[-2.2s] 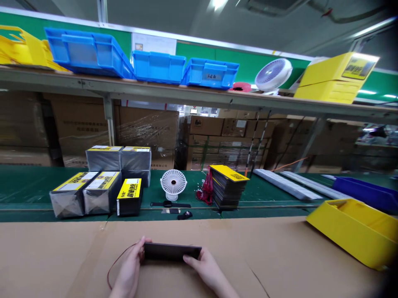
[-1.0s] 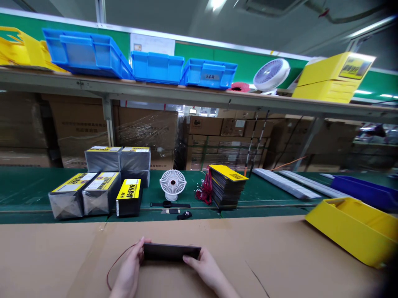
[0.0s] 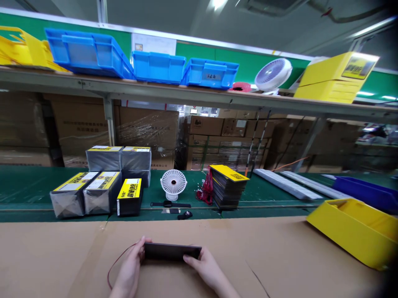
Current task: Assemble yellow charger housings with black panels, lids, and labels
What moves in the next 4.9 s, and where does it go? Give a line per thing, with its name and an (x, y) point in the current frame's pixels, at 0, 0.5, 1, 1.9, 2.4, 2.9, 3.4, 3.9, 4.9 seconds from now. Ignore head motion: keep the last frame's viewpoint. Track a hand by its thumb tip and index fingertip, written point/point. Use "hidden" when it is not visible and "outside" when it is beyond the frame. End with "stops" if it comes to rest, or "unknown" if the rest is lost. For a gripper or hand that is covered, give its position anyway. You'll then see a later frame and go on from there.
left hand: (144, 237)/(150, 239) (144, 237)/(150, 238) (143, 238)/(150, 239) (144, 237)/(150, 238) (144, 237)/(149, 238) (144, 237)/(149, 238) (144, 238)/(149, 239) (145, 237)/(150, 239) (45, 257)/(30, 254)

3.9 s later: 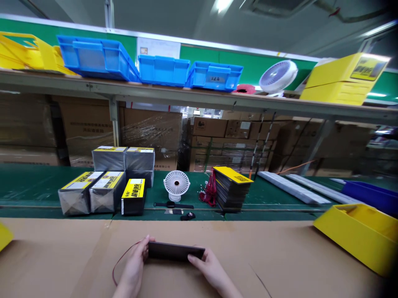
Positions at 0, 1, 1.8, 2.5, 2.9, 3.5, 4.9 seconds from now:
yellow QR-code panel with black back and wire: (177, 252) hidden (188, 224) (173, 231) (173, 232) (174, 229) (166, 251)
yellow charger housing with circuit board: (4, 235) outside outside outside outside outside outside
left hand: (148, 236)/(153, 238) (55, 252)/(41, 248) (143, 218)/(144, 215) (137, 228)/(139, 231) (142, 234)/(145, 224) (143, 233)/(148, 231) (153, 237)/(157, 231)

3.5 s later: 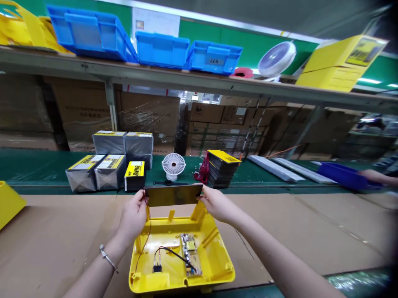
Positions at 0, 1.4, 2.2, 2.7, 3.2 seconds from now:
yellow QR-code panel with black back and wire: (173, 195) (167, 211) (170, 200) (173, 215) (175, 216)
yellow charger housing with circuit board: (179, 252) (191, 243) (194, 225) (180, 229) (179, 222)
left hand: (148, 198)/(152, 197) (156, 201)/(159, 198) (139, 207)/(148, 207) (154, 215)/(153, 194) (158, 194)/(157, 193)
right hand: (198, 197)/(192, 194) (178, 209)/(183, 206) (199, 206)/(197, 207) (198, 224)/(194, 202) (191, 200)/(189, 194)

